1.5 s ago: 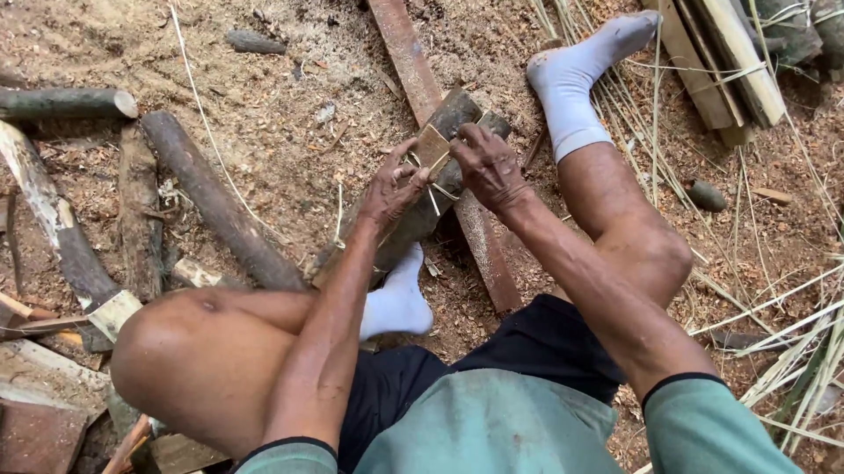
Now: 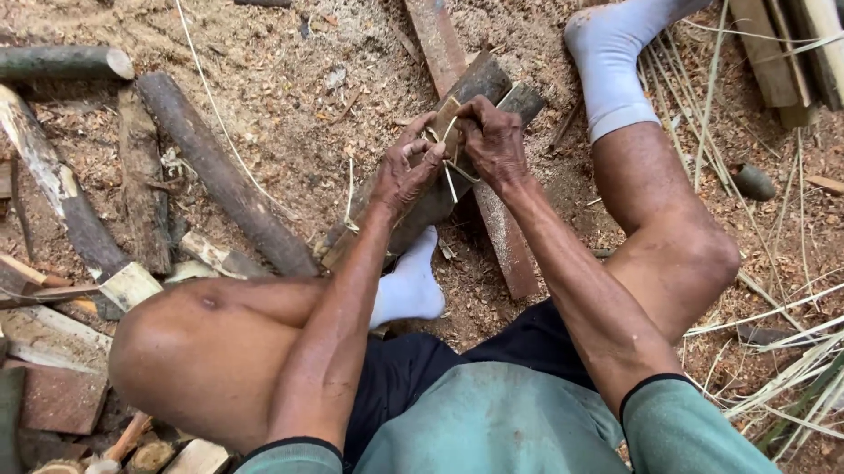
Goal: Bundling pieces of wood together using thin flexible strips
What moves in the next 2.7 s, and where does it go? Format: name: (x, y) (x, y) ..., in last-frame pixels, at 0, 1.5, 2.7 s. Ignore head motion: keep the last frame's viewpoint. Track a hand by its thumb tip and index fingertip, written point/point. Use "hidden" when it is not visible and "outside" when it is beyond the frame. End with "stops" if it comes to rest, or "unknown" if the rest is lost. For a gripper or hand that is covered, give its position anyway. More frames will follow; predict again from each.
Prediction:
bundle of split wood pieces: (429, 182) (432, 177) (445, 162)
thin pale binding strip: (446, 163) (445, 165) (463, 154)
left hand: (443, 144)/(445, 152) (449, 143)/(443, 149) (402, 149)/(389, 134)
right hand: (458, 116)/(455, 113) (455, 189)/(457, 198) (481, 262)/(461, 251)

